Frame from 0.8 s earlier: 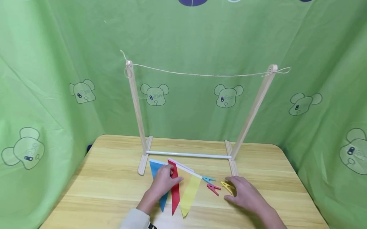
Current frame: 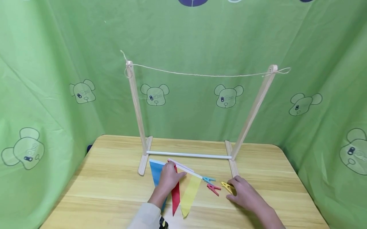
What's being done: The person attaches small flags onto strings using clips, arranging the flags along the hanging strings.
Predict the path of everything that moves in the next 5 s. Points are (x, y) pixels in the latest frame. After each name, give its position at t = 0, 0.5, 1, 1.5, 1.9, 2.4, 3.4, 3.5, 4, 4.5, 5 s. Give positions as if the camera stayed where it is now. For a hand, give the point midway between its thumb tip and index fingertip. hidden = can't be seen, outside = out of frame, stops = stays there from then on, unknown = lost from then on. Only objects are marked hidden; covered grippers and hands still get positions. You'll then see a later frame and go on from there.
yellow triangular flag: (188, 189) (188, 189) (188, 189) (186, 189) (186, 189) (186, 189) (183, 186) stops

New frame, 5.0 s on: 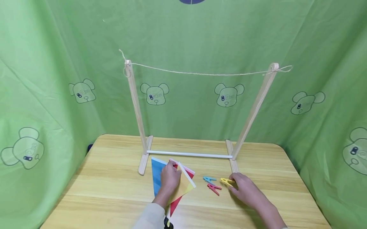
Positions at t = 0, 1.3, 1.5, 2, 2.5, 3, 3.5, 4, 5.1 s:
yellow triangular flag: (182, 186) (181, 181) (180, 181) (179, 182) (179, 181) (179, 181) (180, 178) (181, 174) (185, 168)
yellow clothespin: (227, 182) (226, 181) (226, 181) (226, 178) (226, 176) (226, 174) (227, 166) (226, 162) (227, 151)
left hand: (187, 166) (187, 167) (187, 165) (186, 165) (188, 164) (187, 163) (187, 160) (188, 157) (191, 154)
right hand: (237, 184) (236, 182) (236, 182) (237, 179) (237, 177) (236, 175) (238, 167) (237, 163) (240, 152)

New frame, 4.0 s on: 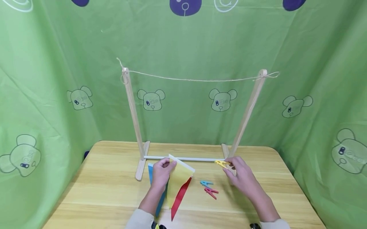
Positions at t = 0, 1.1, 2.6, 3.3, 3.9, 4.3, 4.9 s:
yellow triangular flag: (178, 177) (182, 171) (183, 160) (187, 156) (190, 150) (194, 146) (198, 141)
yellow clothespin: (222, 164) (223, 153) (222, 145) (223, 140) (225, 135) (229, 130) (234, 117)
left hand: (184, 161) (187, 157) (187, 148) (190, 144) (193, 139) (196, 135) (201, 130)
right hand: (233, 165) (234, 154) (234, 147) (235, 141) (238, 135) (242, 130) (247, 119)

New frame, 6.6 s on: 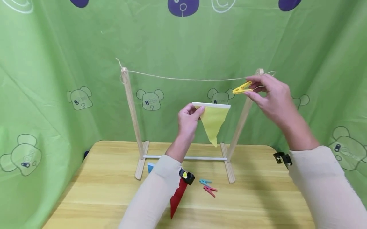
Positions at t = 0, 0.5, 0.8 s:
yellow triangular flag: (212, 119) (218, 114) (220, 112)
yellow clothespin: (242, 88) (245, 81) (246, 78)
left hand: (213, 106) (216, 102) (219, 99)
right hand: (254, 88) (257, 81) (258, 79)

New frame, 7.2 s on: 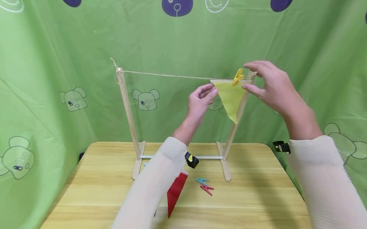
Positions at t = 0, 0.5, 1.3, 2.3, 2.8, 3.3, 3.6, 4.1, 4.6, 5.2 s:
left hand: (224, 88) (218, 95) (205, 110) (194, 138) (183, 145) (179, 152) (177, 155) (176, 161) (177, 164) (179, 168)
right hand: (252, 77) (253, 88) (245, 115) (227, 142) (221, 152) (218, 159) (217, 164) (216, 172) (215, 182) (216, 189)

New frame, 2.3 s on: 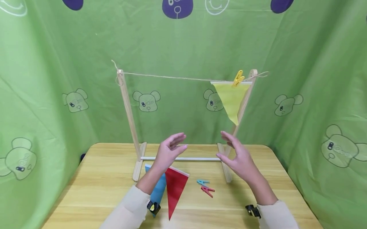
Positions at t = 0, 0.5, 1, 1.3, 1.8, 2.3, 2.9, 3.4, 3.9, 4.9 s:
left hand: (194, 140) (183, 146) (179, 153) (177, 157) (176, 162) (177, 166) (179, 170) stops
right hand: (227, 143) (222, 153) (219, 161) (217, 165) (216, 174) (215, 184) (217, 191) stops

